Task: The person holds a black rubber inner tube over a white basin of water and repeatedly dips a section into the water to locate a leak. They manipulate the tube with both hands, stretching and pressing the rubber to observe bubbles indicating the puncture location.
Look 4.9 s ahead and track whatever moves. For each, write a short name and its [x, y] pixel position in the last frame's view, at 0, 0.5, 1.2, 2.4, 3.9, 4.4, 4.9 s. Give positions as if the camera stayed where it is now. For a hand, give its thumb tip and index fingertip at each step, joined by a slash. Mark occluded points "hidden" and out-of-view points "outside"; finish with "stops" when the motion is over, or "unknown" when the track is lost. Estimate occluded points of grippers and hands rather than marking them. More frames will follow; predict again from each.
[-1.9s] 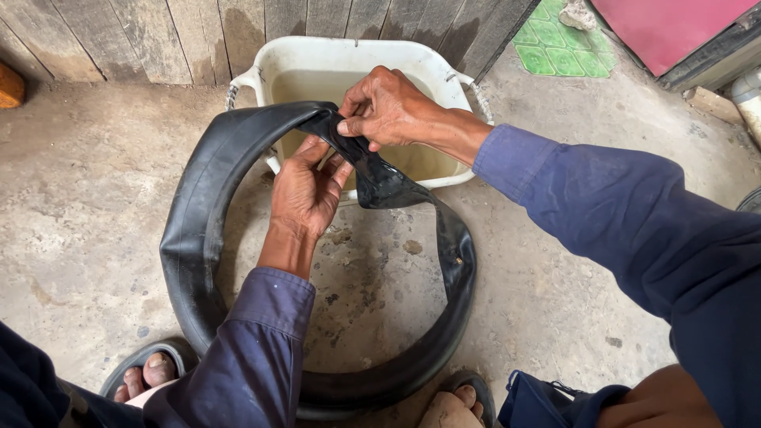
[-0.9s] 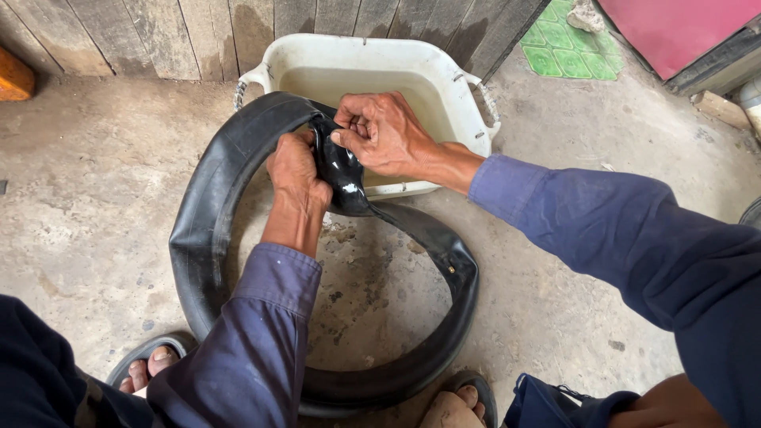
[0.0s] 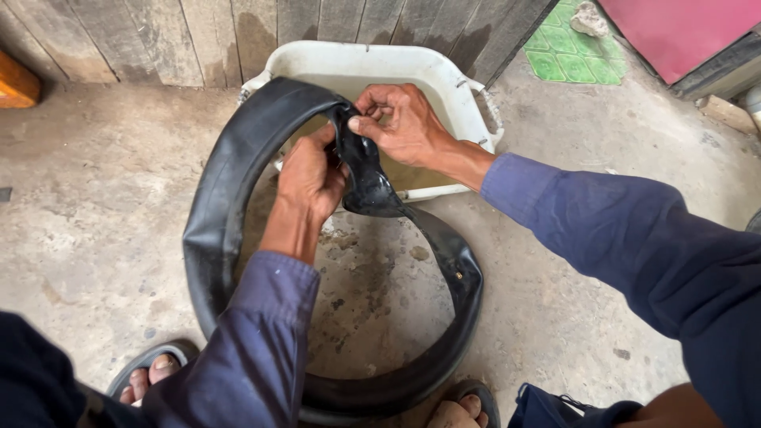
black rubber inner tube: [369, 190] [366, 191] [348, 197] [347, 199] [344, 201] [343, 191] [389, 176]
left hand: [334, 126]/[349, 119] [330, 135]/[328, 141] [313, 136]/[318, 128] [312, 140]/[315, 135] [307, 140]/[312, 136] [314, 127]/[328, 119] [291, 110]/[316, 101]
right hand: [350, 124]/[357, 116] [350, 133]/[356, 129] [340, 149]/[347, 140] [338, 147]/[338, 146] [345, 153]/[344, 151] [363, 115]/[346, 121] [356, 84]/[366, 97]

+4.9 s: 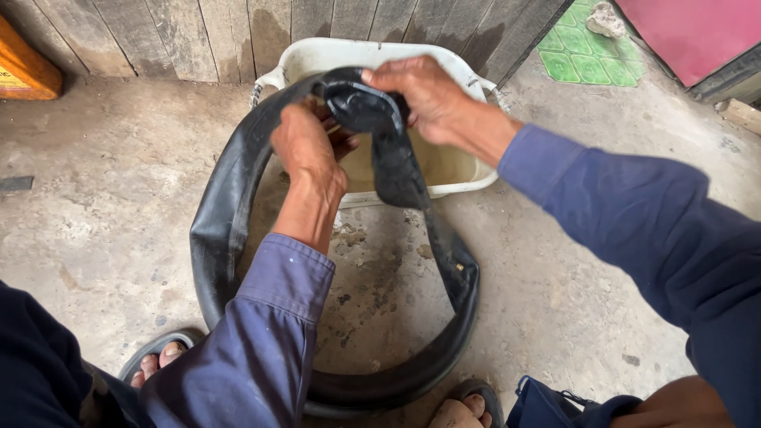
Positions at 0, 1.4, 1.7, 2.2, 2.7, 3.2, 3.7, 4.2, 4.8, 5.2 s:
black rubber inner tube: [396, 172] [479, 161] [346, 77] [412, 190] [407, 194] [410, 190] [416, 186] [446, 205] [437, 202] [438, 202]
left hand: [302, 106]/[325, 97] outside/[383, 35] [326, 108]/[336, 110] [350, 127]/[356, 118] [350, 136]/[353, 138] [364, 133]/[362, 148] [359, 120]/[356, 132] [395, 113]/[398, 116] [395, 115]/[396, 123] [389, 112]/[394, 123]
right hand: [365, 81]/[375, 94] [395, 3]/[412, 6] [350, 131]/[349, 116] [372, 157]/[369, 146] [375, 159]/[372, 148] [379, 155]/[374, 153] [401, 153]/[398, 160] [433, 166]/[436, 162] [430, 148]/[438, 153] [426, 140]/[427, 141]

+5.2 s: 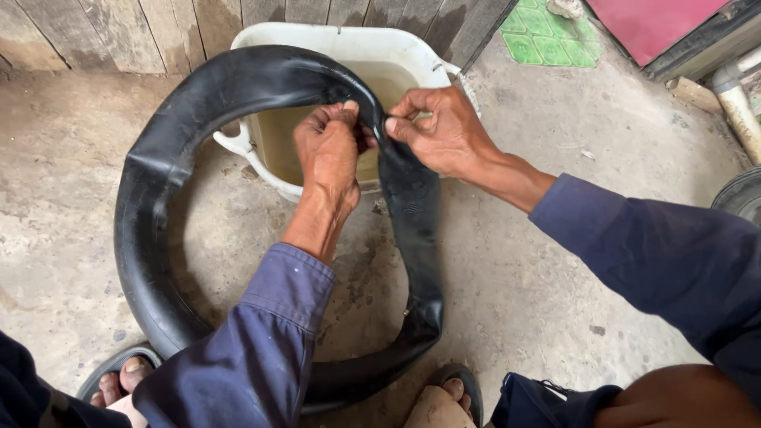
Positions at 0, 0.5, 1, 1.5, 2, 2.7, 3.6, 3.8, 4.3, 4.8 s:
black rubber inner tube: [409, 190] [402, 200] [407, 194] [410, 207] [406, 204] [412, 217] [398, 211] [394, 208] [392, 204] [398, 203]
left hand: [354, 97]/[359, 109] [346, 104]/[365, 126] [358, 114]/[363, 142] [362, 130]/[368, 150] [359, 131]/[366, 156] [347, 131]/[345, 137] [355, 135]/[355, 142] [348, 137]/[351, 139] [352, 141]/[353, 144] [316, 144]/[342, 144]
right hand: [394, 126]/[395, 127] [380, 128]/[391, 130] [385, 123]/[383, 127] [389, 134]/[389, 134] [384, 118]/[376, 123] [381, 134]/[384, 132] [367, 145]/[369, 146] [362, 153]/[371, 144] [363, 148]/[363, 147] [366, 147]/[365, 146]

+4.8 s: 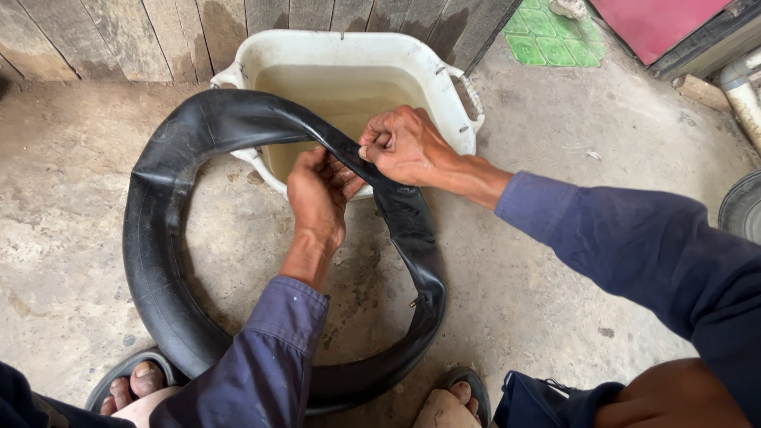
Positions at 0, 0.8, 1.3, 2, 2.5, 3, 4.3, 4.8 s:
black rubber inner tube: [402, 208] [388, 221] [385, 213] [393, 215] [399, 213] [401, 216] [400, 203] [404, 207]
left hand: [320, 150]/[345, 149] [333, 144]/[338, 144] [339, 152]/[339, 145] [337, 148]/[336, 147] [342, 155]/[348, 152] [346, 158]/[353, 158] [335, 124]/[343, 125] [337, 135]/[344, 134]
right hand: [370, 152]/[368, 151] [363, 144]/[367, 150] [358, 155]/[361, 144] [359, 158]/[362, 145] [364, 145]/[363, 144] [367, 150]/[361, 146] [361, 123]/[362, 124] [363, 124]/[374, 125]

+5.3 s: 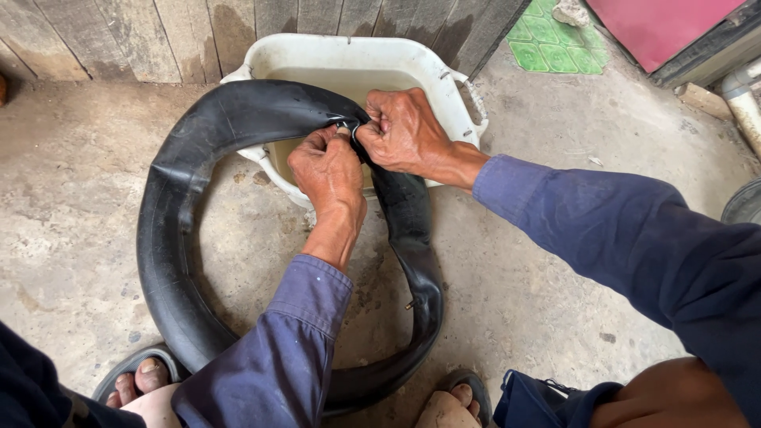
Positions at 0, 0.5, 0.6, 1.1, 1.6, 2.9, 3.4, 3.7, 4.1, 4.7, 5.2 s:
black rubber inner tube: [404, 204] [402, 202] [401, 201] [403, 208] [395, 209] [404, 207] [405, 205] [404, 205] [403, 204] [400, 208] [409, 238]
left hand: [341, 130]/[348, 129] [339, 135]/[345, 137] [337, 137]/[344, 138] [340, 142]/[344, 142] [333, 144]/[337, 143] [342, 136]/[353, 154] [344, 141]/[354, 152] [345, 141]/[353, 153] [337, 140]/[348, 152] [336, 148]/[340, 158] [333, 153]/[333, 150]
right hand: [372, 124]/[387, 129] [368, 136]/[359, 135] [363, 140]/[359, 134] [357, 140]/[364, 139] [359, 137]/[364, 140] [365, 131]/[372, 138] [367, 130]/[378, 140] [367, 128]/[378, 139] [371, 149]/[368, 147] [362, 142]/[365, 145] [349, 177]/[351, 167]

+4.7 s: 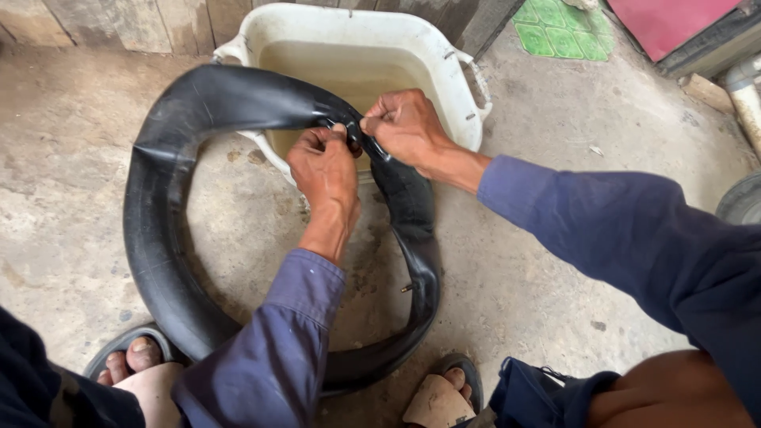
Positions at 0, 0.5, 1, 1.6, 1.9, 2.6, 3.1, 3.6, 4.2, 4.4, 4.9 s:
black rubber inner tube: [404, 193] [413, 224] [408, 197] [388, 197] [375, 201] [389, 192] [394, 192] [377, 193] [392, 190] [394, 194] [400, 195]
left hand: [339, 128]/[343, 139] [336, 134]/[337, 131] [352, 143]/[357, 136] [335, 130]/[339, 129] [333, 125]/[334, 127] [333, 122]/[340, 117] [335, 123]/[336, 120] [344, 129]/[344, 127] [314, 114]/[320, 109] stops
right hand: [366, 123]/[369, 126] [353, 159]/[356, 148] [356, 133]/[377, 138] [360, 121]/[368, 137] [342, 128]/[353, 147] [353, 138]/[367, 122] [357, 127]/[365, 119] [367, 128]/[371, 131] [363, 154]/[364, 110] [361, 151]/[367, 129] [365, 136]/[367, 114]

